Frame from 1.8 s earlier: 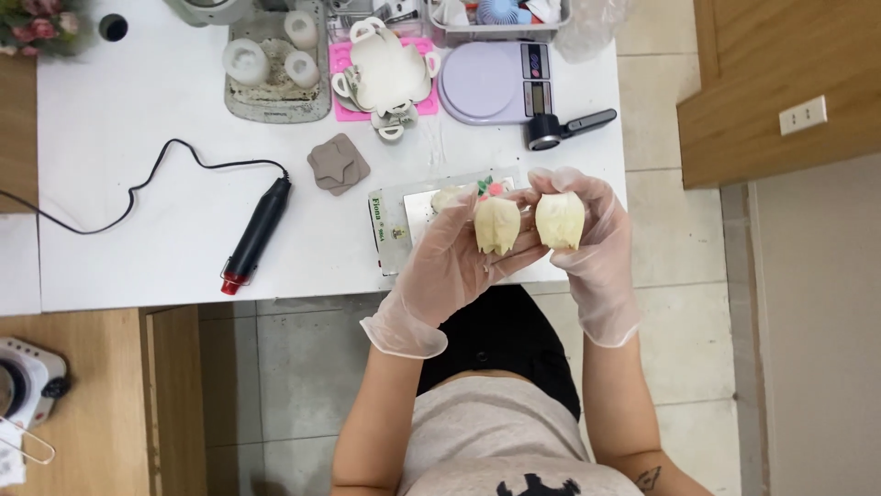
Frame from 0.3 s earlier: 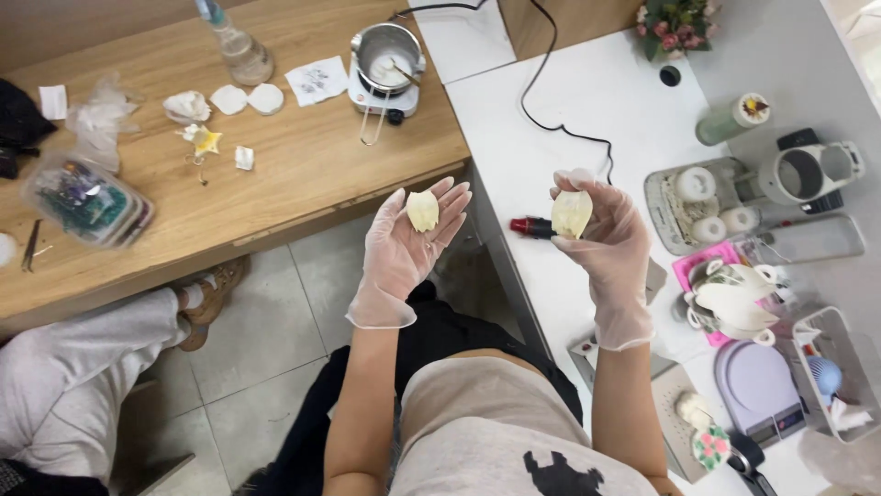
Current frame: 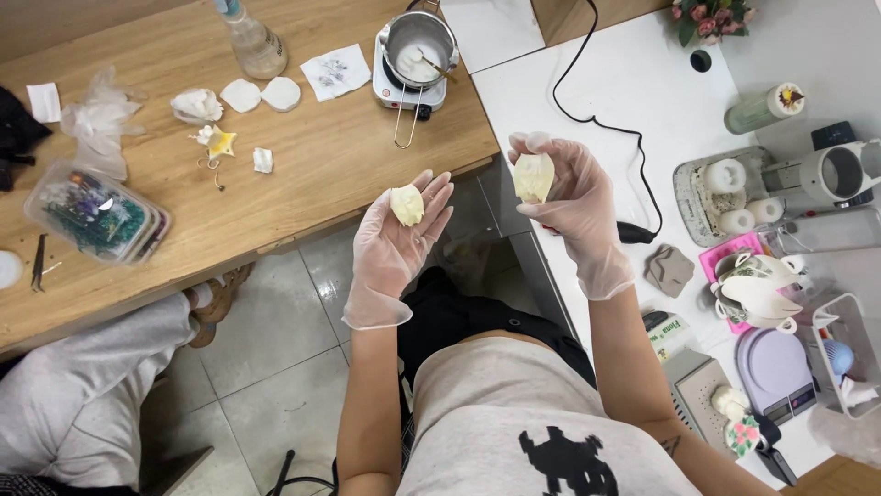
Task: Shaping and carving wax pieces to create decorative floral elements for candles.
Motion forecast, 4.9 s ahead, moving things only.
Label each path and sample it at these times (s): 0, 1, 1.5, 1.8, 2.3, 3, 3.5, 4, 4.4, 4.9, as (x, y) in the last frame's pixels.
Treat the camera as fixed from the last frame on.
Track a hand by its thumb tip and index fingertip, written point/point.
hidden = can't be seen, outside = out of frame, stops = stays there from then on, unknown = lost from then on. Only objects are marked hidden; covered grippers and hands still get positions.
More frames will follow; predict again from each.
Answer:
pale yellow wax tulip bud: (406, 205) (474, 142) (537, 135) hidden hidden hidden hidden hidden hidden hidden
pale yellow wax petal: (533, 178) (517, 142) (552, 117) (584, 131) (598, 152) (628, 162) (596, 159) (567, 149) (472, 46) (417, 23)
thin wooden-handled brush: (436, 66) (436, 66) (436, 66) (436, 66) (436, 66) (436, 66) (436, 66) (436, 66) (436, 66) (399, 49)
left hand: (386, 190)/(426, 174) (458, 120)/(497, 123) (534, 113)/(555, 121) (575, 118)/(589, 130) (595, 137)/(596, 144) (549, 94)/(594, 114) (542, 76)/(596, 98) (482, 94)/(536, 98) (340, 42)/(388, 38) outside
right hand: (518, 207)/(538, 146) (499, 165)/(518, 122) (527, 135)/(560, 98) (562, 144)/(595, 107) (578, 160)/(604, 122) (610, 157)/(610, 153) (566, 151)/(573, 132) (538, 138)/(537, 136) (442, 33)/(449, 32) (395, 25)/(401, 27)

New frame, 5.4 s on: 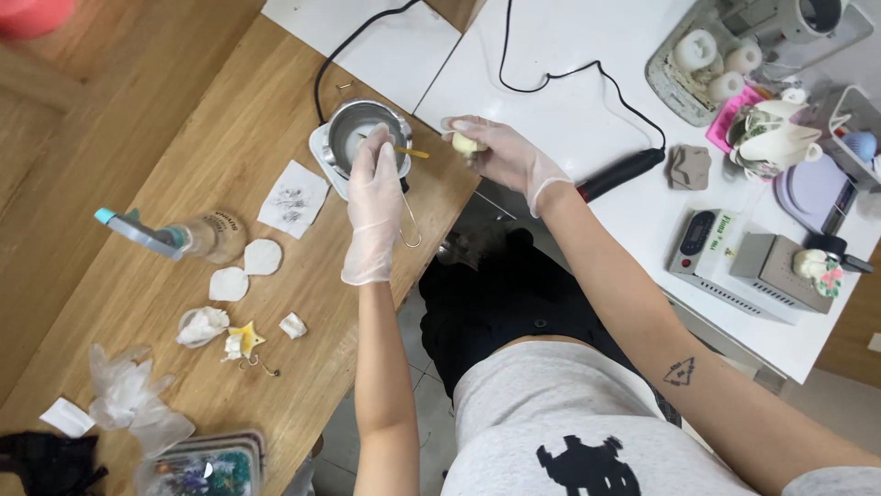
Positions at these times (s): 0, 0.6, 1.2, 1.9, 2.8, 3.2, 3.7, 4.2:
pale yellow wax tulip bud: hidden hidden hidden hidden hidden (528, 126) (535, 125) (547, 120)
pale yellow wax petal: (465, 143) (576, 183) (705, 177) (715, 186) (567, 116) (539, 124) (540, 123) (550, 120)
round translucent silicone mold: (695, 51) (695, 51) (695, 51) hidden (533, 122) (521, 136) (524, 136) (537, 126)
left hand: (385, 148)/(386, 129) (519, 189)/(529, 187) (703, 135)/(689, 111) (673, 70)/(672, 44) (539, 143)/(513, 95) (526, 150)/(516, 107) (528, 149)/(522, 117) (535, 151)/(525, 124)
right hand: (458, 128)/(448, 127) (574, 168)/(561, 159) (688, 178)/(694, 169) (699, 183)/(695, 181) (555, 126)/(559, 110) (528, 138)/(530, 112) (536, 136)/(539, 113) (569, 143)/(570, 117)

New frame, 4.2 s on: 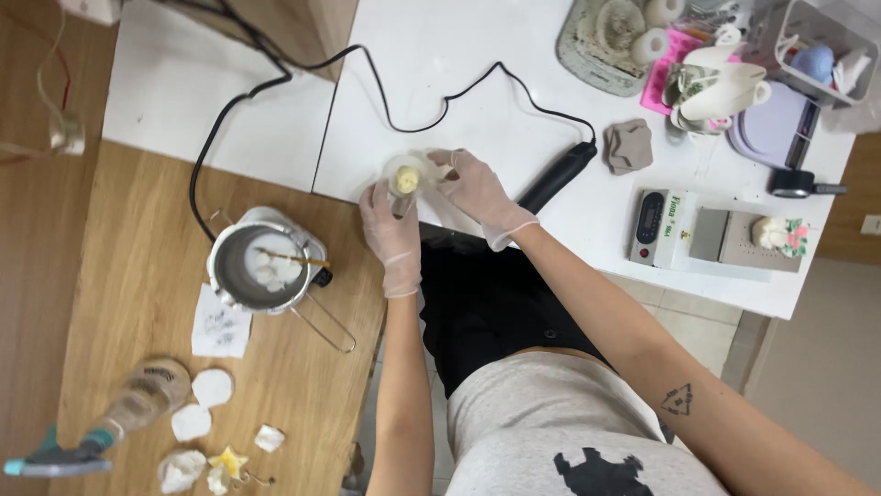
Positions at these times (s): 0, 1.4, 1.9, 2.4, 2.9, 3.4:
white dish with loop handles: (693, 77) (693, 77) (673, 105) (779, 88) (731, 106) (742, 108)
left hand: (413, 199)/(388, 178) (676, 140)/(653, 125) (643, 95)/(622, 113) (752, 68)/(716, 88) (690, 104)/(667, 119) (629, 194)/(616, 191)
right hand: (439, 187)/(432, 156) (843, 229)/(833, 214) (820, 239)/(806, 226) (848, 228)/(835, 214) (837, 279)/(831, 263) (838, 283)/(850, 264)

